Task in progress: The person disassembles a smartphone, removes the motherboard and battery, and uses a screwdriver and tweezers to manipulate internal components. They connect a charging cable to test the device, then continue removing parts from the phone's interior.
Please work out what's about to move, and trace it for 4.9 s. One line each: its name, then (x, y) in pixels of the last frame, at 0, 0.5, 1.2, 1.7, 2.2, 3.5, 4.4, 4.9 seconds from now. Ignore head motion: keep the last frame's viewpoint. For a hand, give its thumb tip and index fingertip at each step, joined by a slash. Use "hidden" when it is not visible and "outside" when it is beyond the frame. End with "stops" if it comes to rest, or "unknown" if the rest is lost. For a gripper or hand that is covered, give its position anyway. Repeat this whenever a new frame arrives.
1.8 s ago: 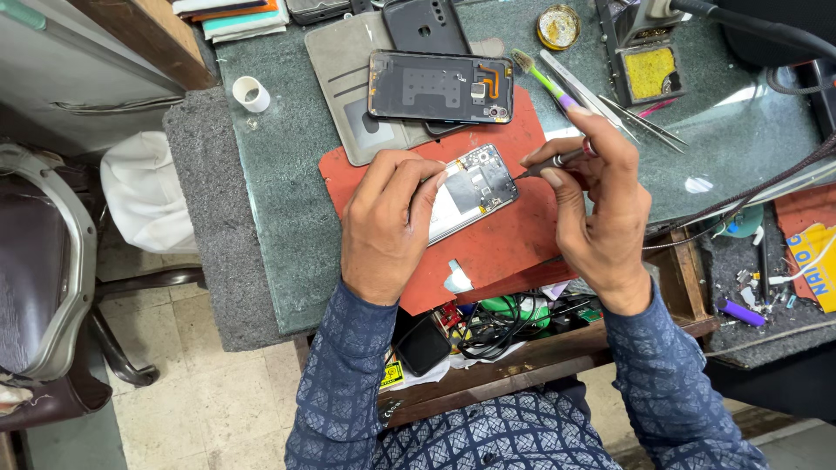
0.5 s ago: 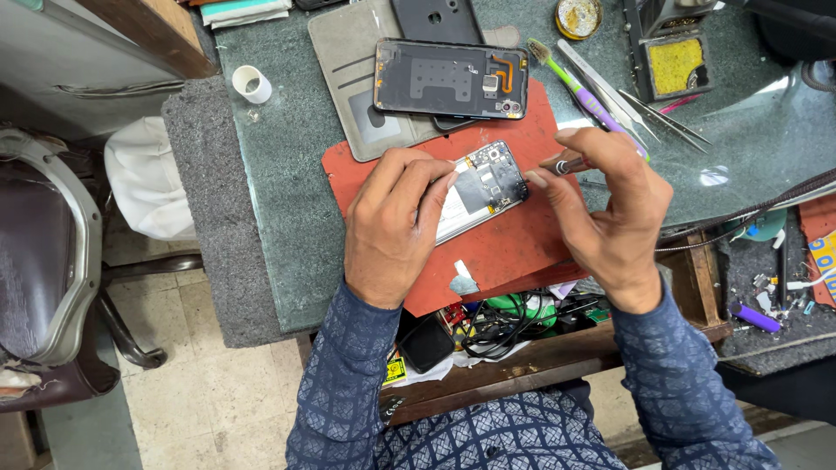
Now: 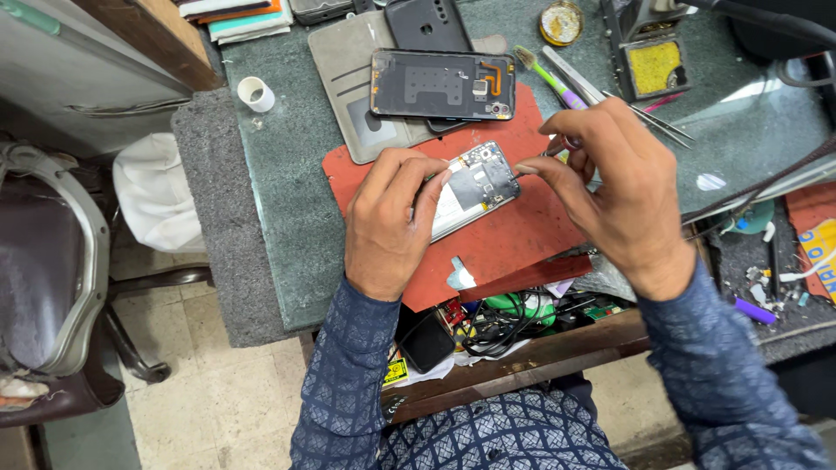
opened smartphone: (447, 198) (427, 246) (440, 254) (449, 253) (451, 251) (440, 240) (427, 246) (424, 250)
precision screwdriver with red cap: (555, 148) hidden hidden hidden (569, 223) (553, 232) (489, 223) hidden
left hand: (445, 177)/(439, 167) (427, 221)/(420, 214) (450, 238)/(448, 226) (462, 243)/(458, 232) (461, 238)/(459, 228) (446, 233)/(444, 223) (437, 237)/(430, 230) (436, 242)/(432, 235)
right hand: (525, 161)/(544, 131) (527, 231)/(494, 200) (555, 246)/(502, 218) (563, 249)/(522, 216) (606, 242)/(558, 218) (575, 253)/(537, 229) (543, 249)/(525, 227) (542, 255)/(520, 235)

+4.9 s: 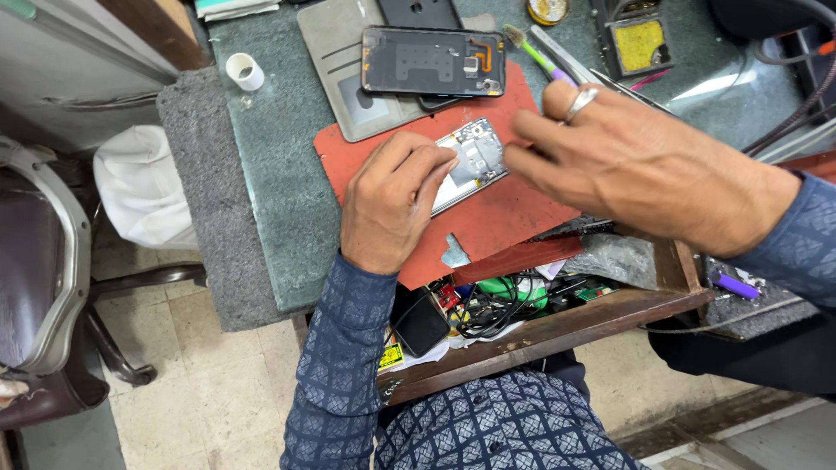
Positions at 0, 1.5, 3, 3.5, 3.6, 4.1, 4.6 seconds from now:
opened smartphone: (439, 176) (433, 177) (427, 165) stops
precision screwdriver with red cap: hidden hidden (491, 112) (501, 117) (502, 116) (507, 116) (511, 115)
left hand: (451, 167)/(447, 157) (446, 169)/(439, 155) (437, 155)/(431, 143) stops
right hand: (566, 172)/(542, 151) (527, 175)/(487, 142) (522, 127)/(492, 100) (510, 126)/(496, 93) (515, 130)/(494, 106) (521, 131)/(501, 107) (534, 108)/(521, 75)

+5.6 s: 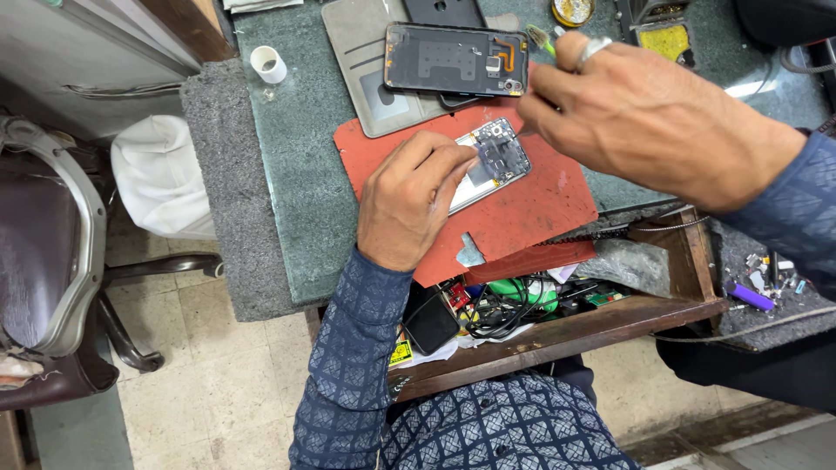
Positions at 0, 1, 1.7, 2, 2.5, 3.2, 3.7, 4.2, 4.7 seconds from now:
precision screwdriver with red cap: (549, 117) hidden (557, 119) (555, 117) (553, 118) (542, 111) (542, 111) (544, 110) (513, 130)
right hand: (565, 126)/(532, 94) (562, 147)/(523, 112) (575, 144)/(535, 125) (569, 142)/(534, 121) (571, 143)/(531, 123) (544, 141)/(507, 98) (551, 135)/(516, 95) (563, 143)/(528, 115) (547, 163)/(499, 131)

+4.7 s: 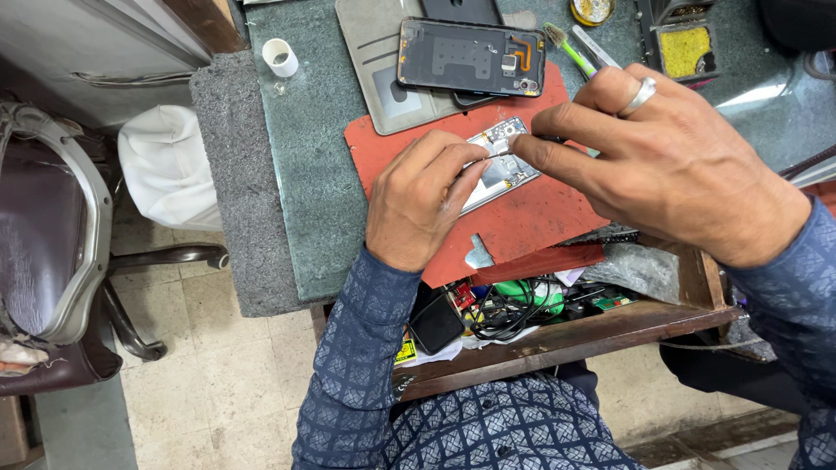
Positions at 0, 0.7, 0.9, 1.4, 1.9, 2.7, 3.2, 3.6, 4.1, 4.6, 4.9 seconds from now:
precision screwdriver with red cap: (542, 140) (572, 97) (569, 87) (554, 86) (554, 81) (543, 78) (535, 81) (566, 88) (530, 123) (614, 91) (649, 84)
right hand: (576, 175)/(528, 140) (586, 123)/(544, 104) (582, 113)/(541, 94) (554, 102)/(568, 78) (560, 92)/(549, 58) (560, 106)/(520, 70) (558, 116)/(516, 80) (589, 123)/(537, 96) (562, 143)/(508, 127) (616, 94)/(622, 74) (646, 87)/(659, 74)

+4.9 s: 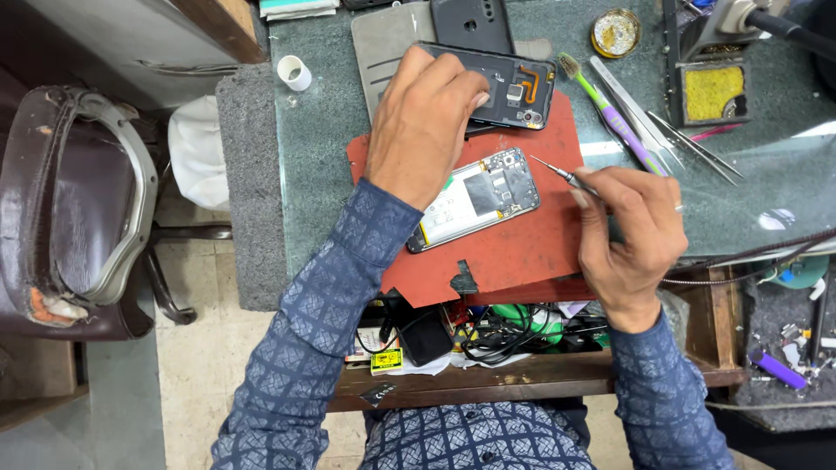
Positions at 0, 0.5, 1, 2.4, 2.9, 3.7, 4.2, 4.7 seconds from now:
opened smartphone: (468, 204) (468, 204) (463, 200) (470, 217) (470, 217) (457, 244) (424, 194) (417, 182)
precision screwdriver with red cap: (580, 184) (583, 189) (578, 187) (641, 186) (618, 175) (593, 185) (575, 164) (575, 164)
dark motherboard cover plate: (503, 185) (503, 185) (497, 180) (570, 178) (538, 202) stops
left hand: (481, 97)/(481, 87) (502, 130)/(508, 104) (481, 217)/(495, 188) (553, 227)/(575, 203) (494, 260)/(467, 195) (467, 242)/(446, 202) (422, 202)/(390, 133) (420, 189)/(386, 117)
right hand: (579, 186)/(587, 179) (602, 182)/(608, 174) (602, 197)/(606, 188) (656, 201)/(662, 196) (627, 191)/(636, 186) (585, 220)/(593, 218) (441, 185)/(444, 171) (445, 178)/(433, 157)

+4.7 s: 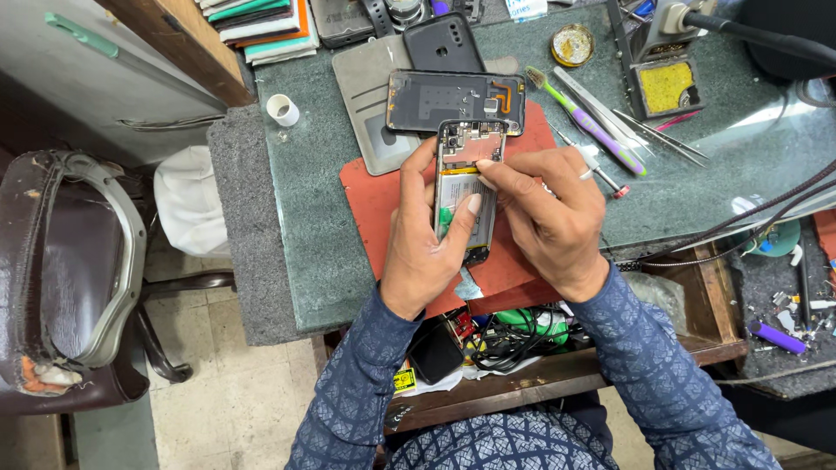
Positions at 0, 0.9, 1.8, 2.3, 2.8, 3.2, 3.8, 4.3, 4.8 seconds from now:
opened smartphone: (466, 192) (476, 194) (480, 196) (467, 212) (456, 207) (419, 174) (464, 183) stops
left hand: (473, 197)/(436, 135) (483, 204)/(447, 136) (477, 204)/(453, 144) (457, 193)/(450, 163) (444, 185)/(439, 161) (404, 179)/(393, 116) (496, 228)/(433, 126) (506, 232)/(440, 126) (505, 230)/(439, 125)
right hand: (497, 184)/(489, 165) (501, 174)/(518, 119) (501, 176)/(521, 133) (487, 189)/(499, 142) (481, 194)/(499, 135) (466, 244)/(438, 202) (504, 210)/(499, 203) stops

